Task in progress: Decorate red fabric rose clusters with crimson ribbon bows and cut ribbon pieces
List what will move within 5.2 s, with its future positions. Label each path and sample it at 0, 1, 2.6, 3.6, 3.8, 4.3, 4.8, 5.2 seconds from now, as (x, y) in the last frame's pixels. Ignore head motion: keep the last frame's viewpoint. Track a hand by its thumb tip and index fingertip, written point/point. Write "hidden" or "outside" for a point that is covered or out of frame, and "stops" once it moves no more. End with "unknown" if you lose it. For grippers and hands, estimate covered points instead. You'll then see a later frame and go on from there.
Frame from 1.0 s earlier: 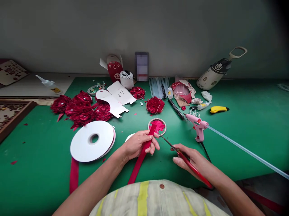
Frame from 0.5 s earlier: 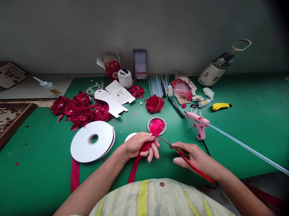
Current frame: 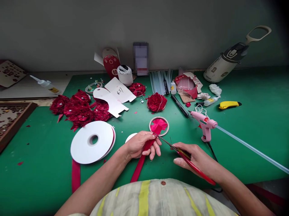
red-handled scissors: (184, 157) (186, 145) (185, 131) (175, 128) (176, 129) (184, 156) (180, 154) (181, 155)
long crimson ribbon: (146, 148) (146, 156) hidden (149, 142) (147, 141) (148, 140) (152, 140) (149, 141)
left hand: (156, 137)/(160, 145) (163, 143)/(163, 152) unknown
right hand: (173, 160)/(172, 153) (176, 147)/(173, 137) (177, 133)/(176, 120) (165, 131)/(162, 119) (167, 132)/(167, 126) (173, 158)/(174, 155) (170, 155)/(171, 153) (170, 157)/(172, 155)

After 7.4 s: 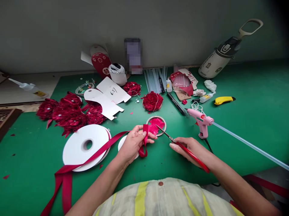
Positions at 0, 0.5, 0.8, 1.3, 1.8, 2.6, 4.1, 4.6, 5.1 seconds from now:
long crimson ribbon: (145, 139) (146, 141) (147, 140) (150, 136) (150, 137) (149, 140) (145, 136) (146, 136) (148, 141)
left hand: (149, 131)/(148, 130) (151, 130)/(150, 131) (154, 127)/(152, 132) (155, 127)/(154, 130) (156, 128)/(154, 132) (157, 132)/(155, 132) (151, 127)/(149, 127) (150, 131)/(150, 126) (157, 134)/(157, 124)
right hand: (171, 145)/(179, 153) (172, 147)/(180, 154) (175, 151)/(176, 153) (175, 152)/(173, 149) (172, 151)/(170, 150) (172, 153)/(174, 156) (169, 149)/(171, 149) (174, 151)/(173, 149) (175, 149)/(174, 141)

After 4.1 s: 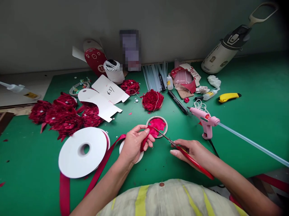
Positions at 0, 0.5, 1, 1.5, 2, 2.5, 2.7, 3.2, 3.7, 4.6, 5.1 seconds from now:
red-handled scissors: (182, 150) (189, 155) (192, 151) (176, 130) (193, 161) (183, 157) (183, 156) (184, 155) (190, 151) (188, 164) (185, 162)
long crimson ribbon: (145, 140) (147, 139) (149, 145) (156, 145) (148, 139) (150, 137) (150, 137) (148, 137) (140, 138) (147, 147) (148, 145)
left hand: (151, 130)/(149, 129) (150, 134)/(150, 128) (158, 138)/(157, 126) (162, 143)/(160, 151) (155, 135)/(154, 142) (157, 135)/(157, 142) (156, 135)/(156, 142) (154, 135)/(153, 141) (144, 129)/(146, 125) (155, 135)/(153, 139) (156, 136)/(154, 140)
right hand: (172, 153)/(173, 152) (177, 156)/(176, 152) (178, 154)/(176, 144) (168, 137)/(165, 125) (181, 163)/(181, 154) (173, 159)/(175, 159) (172, 159)/(172, 155) (172, 155)/(173, 154) (177, 151)/(175, 145) (177, 165)/(175, 158) (173, 163)/(172, 157)

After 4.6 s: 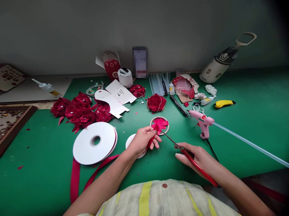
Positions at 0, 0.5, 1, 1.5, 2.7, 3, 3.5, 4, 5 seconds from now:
red-handled scissors: (186, 155) (184, 154) (181, 151) (182, 148) (189, 148) (187, 158) (181, 155) (179, 155) (184, 153)
left hand: (158, 130)/(156, 134) (159, 131)/(157, 135) (160, 130)/(158, 135) (159, 131)/(157, 134) (157, 132)/(156, 138) (159, 132)/(157, 138) (158, 132)/(157, 138) (158, 132)/(157, 139) (152, 131)/(153, 131)
right hand: (177, 154)/(175, 151) (174, 153)/(173, 151) (173, 150)/(171, 148) (173, 148)/(173, 148) (178, 146)/(177, 143) (177, 158)/(176, 156) (171, 154)/(171, 154) (169, 156)/(170, 154) (175, 154)/(174, 155)

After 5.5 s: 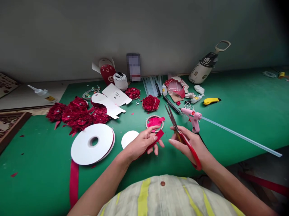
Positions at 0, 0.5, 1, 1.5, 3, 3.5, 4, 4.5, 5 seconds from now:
red-handled scissors: (182, 135) (167, 125) (179, 148) (175, 146) (171, 131) (170, 128) (179, 152) (176, 150) (173, 145)
long crimson ribbon: (154, 140) (152, 135) (151, 132) (152, 131) (157, 138) (154, 135) (150, 137) (150, 136) (146, 136)
left hand: (160, 135)/(162, 128) (157, 132)/(155, 138) (156, 127)/(155, 132) (156, 128)/(155, 134) (161, 136)/(161, 142) (158, 134)/(155, 140) (157, 129)/(154, 135) (157, 129)/(155, 135) (154, 127)/(151, 132)
right hand: (170, 141)/(169, 132) (161, 129)/(161, 122) (169, 148)/(170, 146) (167, 147)/(167, 147) (162, 136)/(161, 128) (163, 131)/(162, 124) (169, 154)/(170, 151) (167, 151)/(168, 149) (165, 146)/(167, 146)

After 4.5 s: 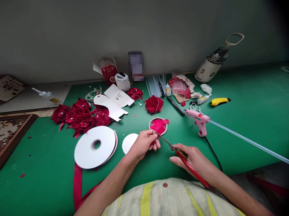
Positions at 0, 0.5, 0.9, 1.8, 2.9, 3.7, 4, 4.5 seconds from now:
red-handled scissors: (181, 156) (178, 151) (184, 145) (177, 130) (181, 153) (178, 151) (180, 147) (188, 140)
long crimson ribbon: (154, 140) (149, 140) (147, 138) (160, 138) (155, 135) (152, 138) (143, 136) (154, 151)
left hand: (160, 133)/(158, 139) (157, 131)/(154, 136) (150, 133)/(152, 134) (163, 137)/(164, 143) (160, 131)/(159, 135) (160, 130)/(157, 135) (148, 129)/(147, 129) (164, 139)/(162, 139)
right hand: (171, 158)/(172, 154) (169, 151)/(171, 150) (175, 145)/(173, 140) (169, 135)/(167, 123) (171, 154)/(171, 151) (169, 152)/(170, 150) (170, 146)/(171, 145) (176, 144)/(175, 134)

